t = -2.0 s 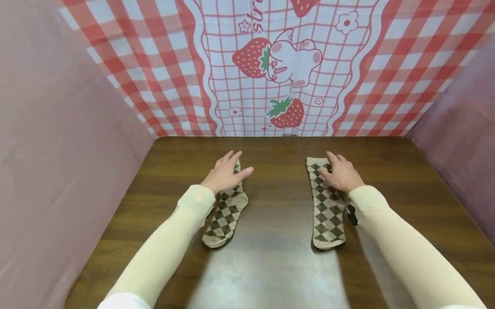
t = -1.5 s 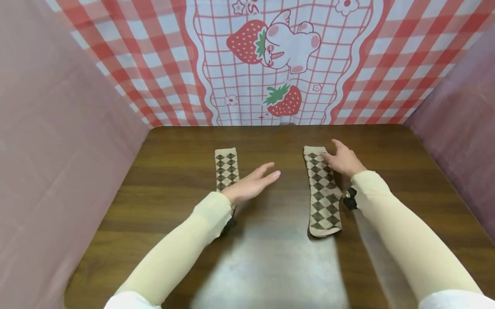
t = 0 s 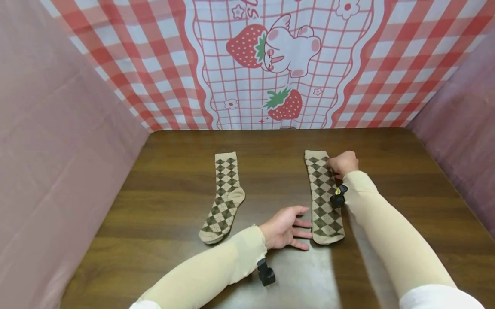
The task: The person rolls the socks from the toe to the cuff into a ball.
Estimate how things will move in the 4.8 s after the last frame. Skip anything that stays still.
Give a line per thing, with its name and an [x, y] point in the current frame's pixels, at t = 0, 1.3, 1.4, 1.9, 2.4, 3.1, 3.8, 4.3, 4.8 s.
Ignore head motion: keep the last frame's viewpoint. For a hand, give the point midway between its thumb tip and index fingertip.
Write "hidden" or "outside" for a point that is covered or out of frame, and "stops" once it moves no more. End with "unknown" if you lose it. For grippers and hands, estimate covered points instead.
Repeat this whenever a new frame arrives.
beige argyle sock: [324, 197] [322, 197] [323, 197] [321, 195] [319, 191] [314, 187] [299, 184] [283, 184] [272, 184]
left hand: [312, 209] [319, 224] [321, 226] [318, 231] [313, 225] [305, 219] [290, 217] [275, 218] [264, 219]
right hand: [335, 163] [330, 161] [329, 161] [331, 160] [333, 156] [333, 151] [315, 145] [298, 145] [287, 145]

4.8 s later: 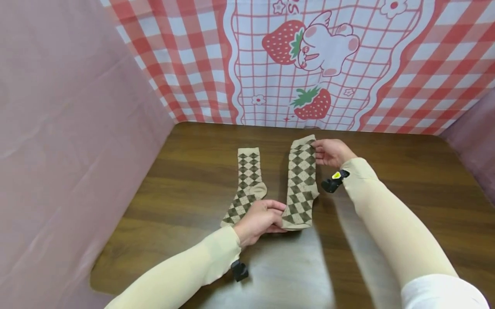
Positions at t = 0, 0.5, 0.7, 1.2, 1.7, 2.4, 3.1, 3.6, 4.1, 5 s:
beige argyle sock: [301, 183] [288, 182] [283, 182] [270, 182] [256, 180] [247, 182] [247, 187] stops
left hand: [290, 217] [277, 216] [272, 216] [257, 215] [239, 212] [232, 212] [233, 214] [232, 213] stops
right hand: [314, 145] [300, 144] [295, 144] [282, 144] [270, 145] [263, 147] [261, 152] stops

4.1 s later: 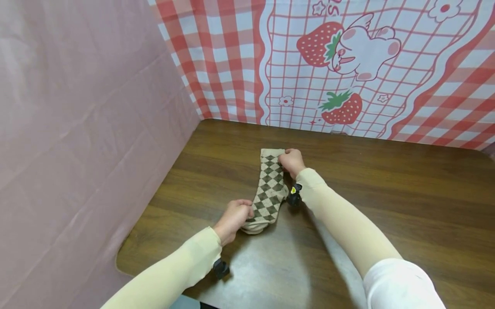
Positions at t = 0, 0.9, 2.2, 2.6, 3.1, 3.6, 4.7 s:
left hand: [258, 210] [257, 209] [254, 222] [257, 224] [258, 231] [261, 231] [261, 222]
right hand: [287, 155] [287, 158] [267, 222] [267, 223] [265, 231] [266, 230] [269, 226]

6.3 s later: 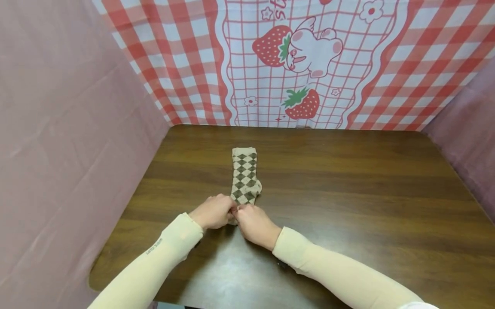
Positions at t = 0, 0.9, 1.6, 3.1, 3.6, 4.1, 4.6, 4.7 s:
left hand: [237, 216] [240, 218] [237, 212] [238, 212] [240, 208] stops

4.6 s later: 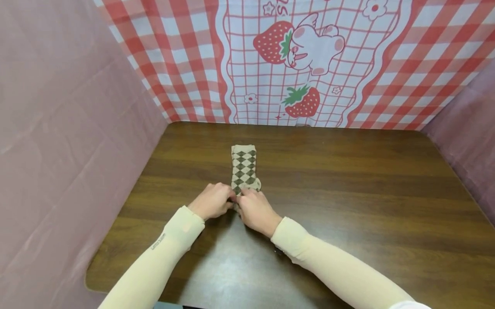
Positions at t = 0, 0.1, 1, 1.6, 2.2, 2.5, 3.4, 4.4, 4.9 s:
left hand: [239, 205] [239, 205] [236, 200] [237, 201] [239, 199] [239, 197] [241, 194] [239, 192] [242, 190]
right hand: [244, 207] [243, 207] [248, 203] [246, 202] [248, 199] [250, 199] [248, 197] [251, 195] [249, 192]

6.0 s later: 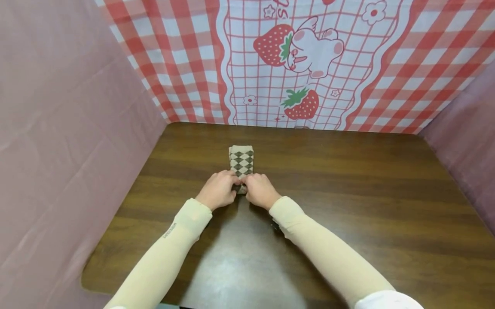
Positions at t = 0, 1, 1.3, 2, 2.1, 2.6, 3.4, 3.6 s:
left hand: [241, 188] [243, 182] [244, 181] [242, 181] [242, 182] [242, 181] [243, 178] [240, 177]

